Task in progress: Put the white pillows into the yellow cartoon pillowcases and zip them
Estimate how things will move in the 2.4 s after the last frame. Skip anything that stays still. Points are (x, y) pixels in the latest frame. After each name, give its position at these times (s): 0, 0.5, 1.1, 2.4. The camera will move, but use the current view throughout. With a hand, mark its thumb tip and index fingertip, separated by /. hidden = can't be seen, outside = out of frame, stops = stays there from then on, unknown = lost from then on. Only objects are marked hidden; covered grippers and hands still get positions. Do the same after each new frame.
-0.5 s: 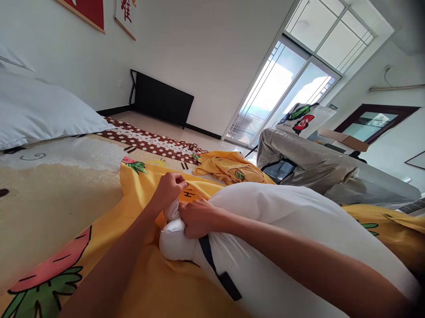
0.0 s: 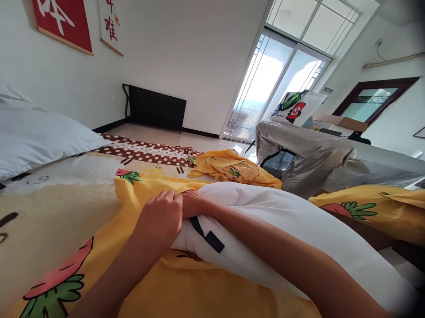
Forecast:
white pillow with black tag: (282, 238) (287, 242) (309, 251) (314, 253)
yellow cartoon pillowcase: (156, 269) (161, 275) (167, 282) (168, 270)
right hand: (181, 214)/(178, 207) (184, 216)/(178, 204) (176, 227)/(179, 203) (229, 253)/(229, 256)

